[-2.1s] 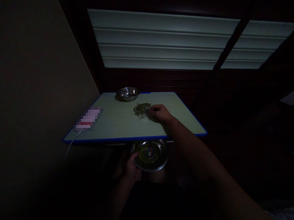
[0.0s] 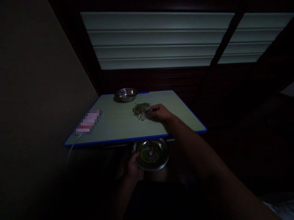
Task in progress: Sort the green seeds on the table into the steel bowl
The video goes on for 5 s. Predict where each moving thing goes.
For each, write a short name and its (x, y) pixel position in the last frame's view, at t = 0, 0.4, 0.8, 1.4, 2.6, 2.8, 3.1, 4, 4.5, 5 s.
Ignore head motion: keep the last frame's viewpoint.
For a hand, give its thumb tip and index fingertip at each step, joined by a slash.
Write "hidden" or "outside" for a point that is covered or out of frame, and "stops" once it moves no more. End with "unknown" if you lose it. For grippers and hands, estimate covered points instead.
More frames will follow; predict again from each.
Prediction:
clear plastic spoon: (147, 114) (144, 115) (144, 114) (144, 115) (141, 117) (142, 119) (146, 110) stops

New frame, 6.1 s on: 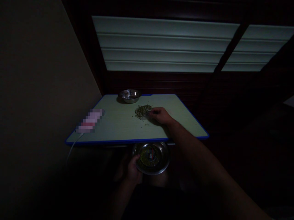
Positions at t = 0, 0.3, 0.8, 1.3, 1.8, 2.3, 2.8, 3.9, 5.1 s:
clear plastic spoon: (147, 114) (147, 114) (149, 112) (150, 112) (152, 113) (150, 114) (149, 115) (144, 120) (147, 114)
right hand: (149, 115)/(150, 116) (149, 115)/(150, 116) (151, 113)/(152, 114) (152, 113)/(152, 114) (155, 113)/(155, 115) (153, 114)/(154, 116) (151, 114)/(152, 116) (148, 120)/(149, 120) (149, 113)/(149, 115)

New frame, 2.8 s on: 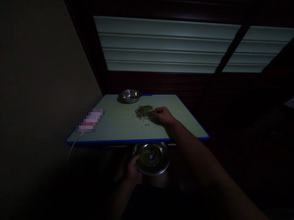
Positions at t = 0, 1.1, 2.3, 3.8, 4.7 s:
clear plastic spoon: (149, 115) (145, 120) (147, 115) (147, 115) (144, 117)

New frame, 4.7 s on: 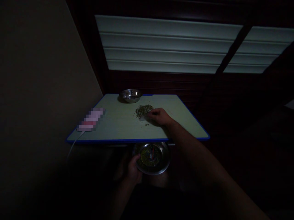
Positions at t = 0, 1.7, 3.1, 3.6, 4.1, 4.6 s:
steel bowl with green seeds: (152, 158) (149, 155) (149, 156) (152, 152) (151, 156) (153, 158)
clear plastic spoon: (144, 117) hidden (144, 125) (156, 110) (157, 110) (152, 114)
left hand: (140, 153)/(142, 149) (136, 152)/(138, 148) (136, 150)/(139, 146) (138, 146)/(140, 144) (138, 150)/(140, 150) (140, 150)/(142, 149)

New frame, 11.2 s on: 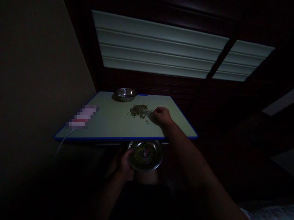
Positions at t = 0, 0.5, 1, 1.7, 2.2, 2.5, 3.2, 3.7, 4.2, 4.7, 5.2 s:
clear plastic spoon: (150, 112) (149, 114) (149, 114) (148, 114) (148, 114) (149, 114) (148, 114) (146, 118) (144, 124) (142, 130) (143, 130)
right hand: (154, 113)/(154, 114) (152, 114)/(153, 115) (152, 114)/(153, 115) (151, 115)/(152, 116) (151, 114)/(152, 115) (151, 114)/(152, 115) (151, 115)/(152, 116) (150, 117)/(151, 118) (148, 125)/(150, 125) (148, 131)/(150, 132) (150, 131)/(151, 132)

